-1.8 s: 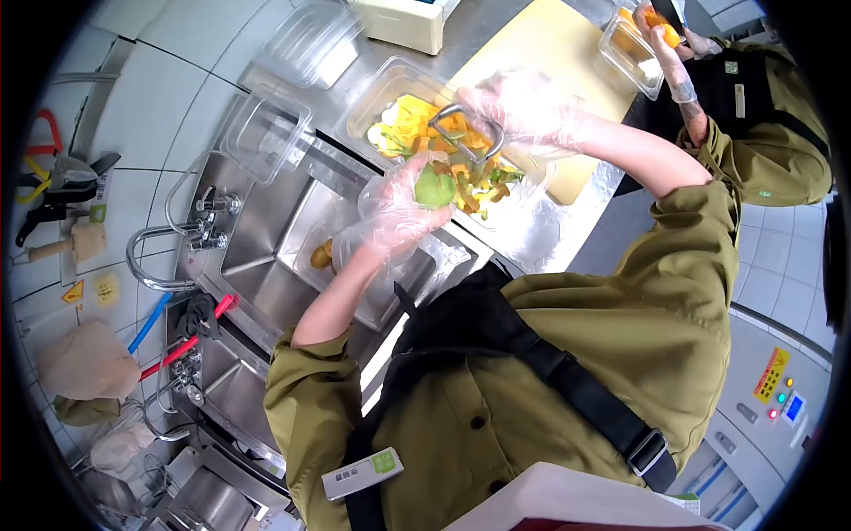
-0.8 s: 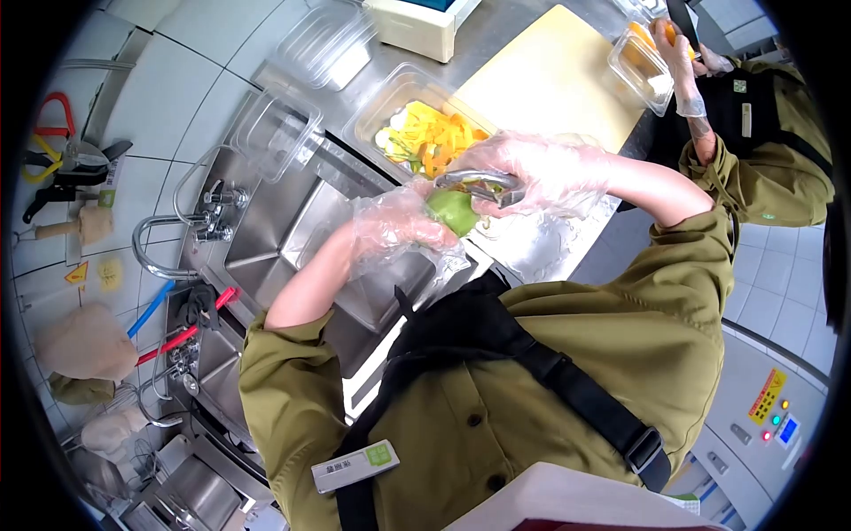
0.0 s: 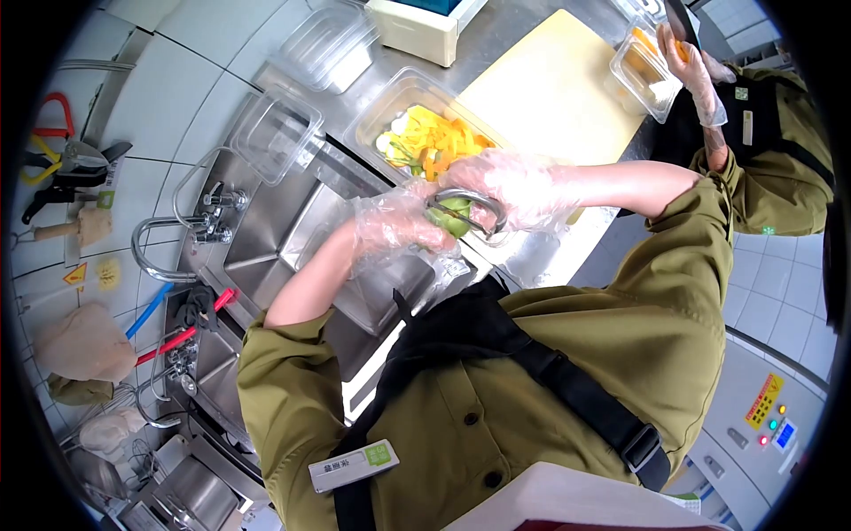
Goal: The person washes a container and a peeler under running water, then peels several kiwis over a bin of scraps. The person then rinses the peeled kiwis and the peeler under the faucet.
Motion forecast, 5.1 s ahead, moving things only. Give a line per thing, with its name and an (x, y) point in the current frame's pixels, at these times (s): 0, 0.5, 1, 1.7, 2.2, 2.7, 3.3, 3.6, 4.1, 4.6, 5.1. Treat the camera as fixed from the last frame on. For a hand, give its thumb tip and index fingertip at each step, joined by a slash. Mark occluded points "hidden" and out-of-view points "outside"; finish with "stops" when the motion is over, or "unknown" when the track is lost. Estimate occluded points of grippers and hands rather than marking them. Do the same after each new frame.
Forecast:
metal Y-shaped peeler: (468, 210) (474, 190) (463, 159) (462, 178) (467, 166) (466, 149) (476, 133) (467, 152) (513, 166) (497, 158) (487, 167)
peeled green kiwi: (451, 215) (447, 210) (423, 201) (442, 195) (433, 179) (433, 186) (435, 193) (439, 195) (441, 169) (450, 198) (463, 201)
left hand: (456, 245)/(467, 207) (444, 247)/(455, 201) (426, 233)/(449, 183) (443, 224)/(455, 170) (426, 193)/(426, 151) (445, 213)/(444, 166) (412, 176)/(435, 155) (404, 165)/(438, 162) (452, 186)/(426, 138) (426, 173)/(445, 162) (478, 229)/(476, 175)
right hand: (475, 224)/(448, 193) (467, 211)/(446, 185) (460, 174)/(457, 167) (474, 194)/(455, 173) (465, 182)/(457, 170) (472, 173)/(461, 162) (474, 182)/(458, 163) (475, 191)/(461, 172) (488, 182)/(480, 158) (481, 194)/(480, 173) (490, 199)/(485, 182)

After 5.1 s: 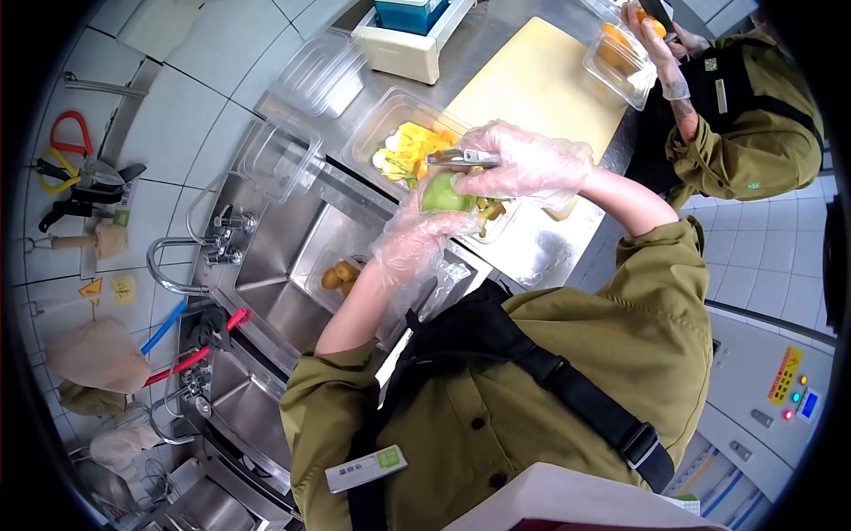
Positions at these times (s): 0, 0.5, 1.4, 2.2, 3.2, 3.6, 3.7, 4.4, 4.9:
metal Y-shaped peeler: (463, 159) (447, 174) (448, 180) (474, 165) (478, 158) (468, 153) (446, 174) (448, 156) (440, 173)
peeled green kiwi: (447, 194) (442, 196) (432, 195) (420, 199) (422, 201) (425, 195) (433, 193) (426, 196) (437, 196)
left hand: (461, 215)/(457, 171) (465, 211)/(451, 178) (456, 213)/(435, 174) (427, 210)/(421, 174) (447, 224)/(437, 187) (440, 220)/(430, 180) (442, 216)/(431, 178) (430, 220)/(427, 183) (446, 223)/(445, 192)
right hand: (467, 185)/(463, 173) (465, 187)/(457, 173) (452, 194)/(435, 174) (473, 150)/(488, 170) (452, 146)/(458, 132) (444, 143)/(448, 132) (436, 156)/(439, 143) (451, 190)/(451, 174) (456, 197)/(454, 192)

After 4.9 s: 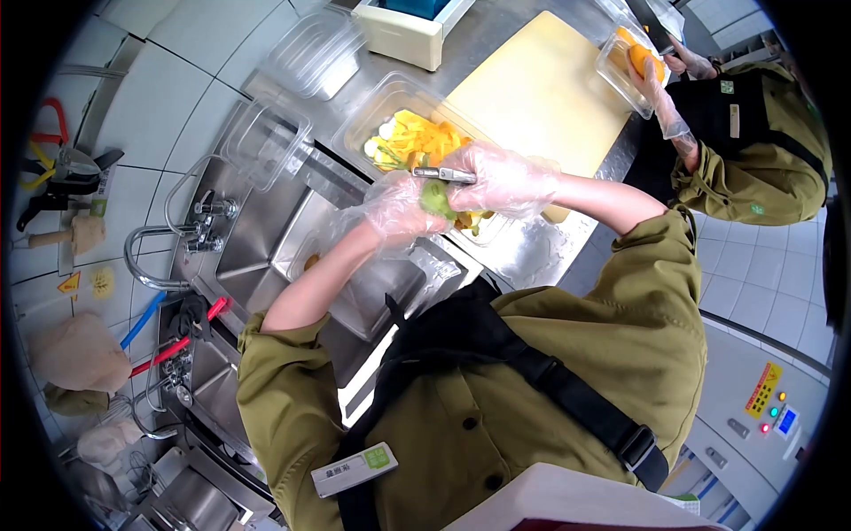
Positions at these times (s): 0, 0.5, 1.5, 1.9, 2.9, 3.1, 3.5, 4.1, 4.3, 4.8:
metal Y-shaped peeler: (444, 175) (463, 147) (470, 142) (453, 164) (452, 160) (478, 149) (464, 158) (480, 134) (461, 175) (470, 154)
peeled green kiwi: (437, 198) (442, 198) (414, 188) (433, 184) (425, 189) (423, 189) (436, 187) (438, 192) (440, 186) (430, 198)
left hand: (446, 229)/(445, 194) (442, 229)/(444, 179) (430, 205)/(421, 160) (441, 197)/(431, 155) (450, 214)/(432, 167) (449, 216)/(436, 164) (451, 213)/(448, 166) (445, 216)/(448, 177) (438, 211)/(438, 180) (440, 223)/(438, 179)
right hand: (460, 203)/(457, 197) (459, 176)/(443, 168) (464, 166)/(461, 154) (455, 188)/(445, 174) (453, 197)/(444, 179) (465, 179)/(450, 150) (468, 187)/(455, 174) (471, 176)/(466, 167) (463, 192)/(461, 184) (471, 171)/(466, 161)

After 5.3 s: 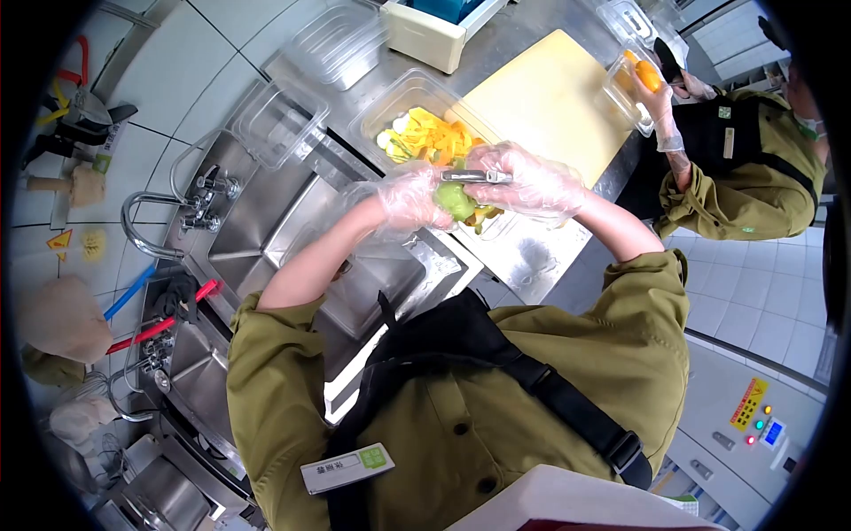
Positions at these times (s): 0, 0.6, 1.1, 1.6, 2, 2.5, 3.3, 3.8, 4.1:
metal Y-shaped peeler: (475, 177) (467, 170) (444, 173) (252, 206) (250, 163) (248, 174) (273, 243) (293, 220) (298, 245)
peeled green kiwi: (455, 199) (459, 203) (453, 206) (256, 281) (271, 262) (275, 246) (289, 260) (288, 260) (297, 255)
small metal faucet lever: hidden hidden hidden (224, 170) (241, 161) (238, 159) (248, 160) stops
left hand: (450, 224)/(458, 192) (448, 232)/(457, 202) (434, 232)/(436, 220) (243, 287)/(244, 267) (245, 260)/(253, 255) (255, 244)/(264, 238) (267, 257)/(276, 252) (268, 257)/(274, 250) (277, 253)/(283, 246)
right hand: (475, 195)/(465, 183) (464, 193)/(454, 173) (440, 196)/(435, 180) (262, 212)/(265, 196) (252, 173)/(255, 165) (258, 175)/(241, 152) (271, 256)/(281, 247) (291, 238)/(296, 236) (278, 244)/(285, 248)

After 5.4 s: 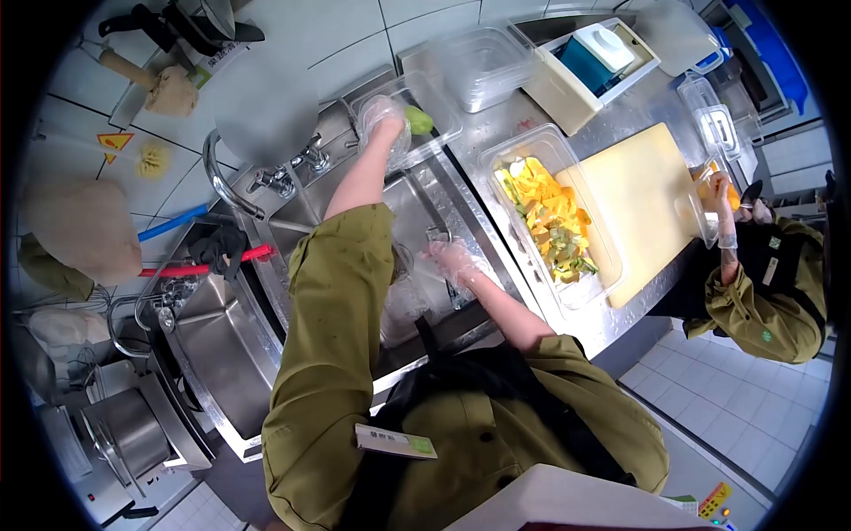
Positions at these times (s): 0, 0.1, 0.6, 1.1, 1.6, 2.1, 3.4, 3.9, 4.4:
metal Y-shaped peeler: (440, 242) (444, 243) (421, 211) (439, 248) (400, 264) (526, 271) (593, 247) (596, 223) (610, 232)
peeled green kiwi: (418, 121) (399, 128) stops
brown-skinned kiwi: (381, 274) (381, 274) (381, 274) (382, 270) (373, 275) (494, 260) (547, 252) (553, 240) (549, 247)
left hand: (402, 100)/(392, 99) (399, 105)/(391, 105) (355, 281)/(354, 281) (389, 262)/(382, 273) (354, 260)/(367, 259) (485, 235)/(486, 227) (553, 219)/(551, 225) (562, 208)/(561, 220) (556, 220)/(554, 217)
right hand: (431, 244)/(427, 251) (432, 236)/(428, 242) (419, 175)/(411, 175) (428, 252)/(432, 248) (399, 260)/(420, 269) (538, 257)/(557, 254) (609, 239)/(605, 235) (602, 224)/(606, 221) (606, 208)/(599, 222)

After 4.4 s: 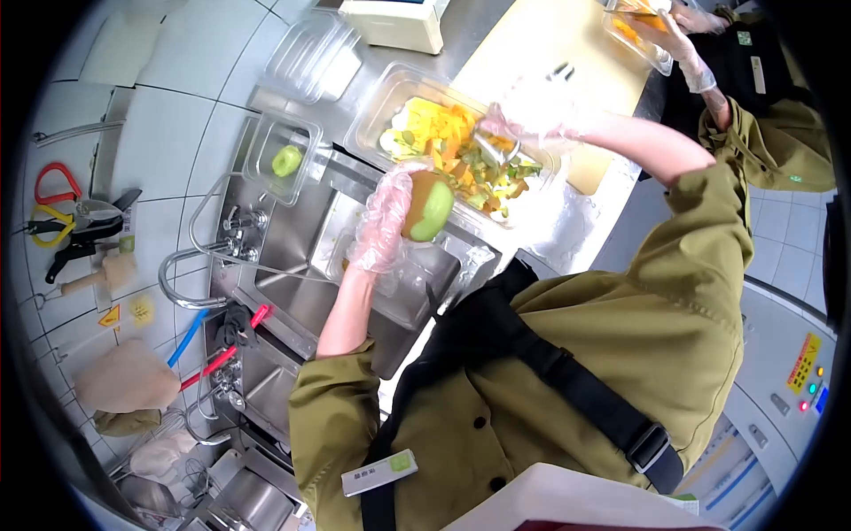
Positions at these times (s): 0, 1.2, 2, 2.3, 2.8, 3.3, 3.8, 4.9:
metal Y-shaped peeler: (497, 143) (469, 150) (467, 159) (466, 159) (455, 166) (485, 142) (442, 150) (461, 132)
brown-skinned kiwi: (428, 206) (400, 166) (456, 158) (449, 170) (434, 186) (402, 178) (421, 182) (426, 193)
left hand: (403, 183)/(421, 169) (379, 157)/(396, 142) (415, 141)/(453, 132) (409, 152)/(437, 137) (405, 164)/(416, 153) (375, 162)/(396, 151) (390, 165)/(407, 153) (406, 179)/(417, 157)
right hand: (473, 122)/(480, 140) (473, 134)/(486, 137) (466, 157)/(462, 140) (467, 137)/(477, 128) (458, 143)/(469, 139) (482, 124)/(496, 117) (450, 133)/(443, 129) (460, 141)/(473, 135)

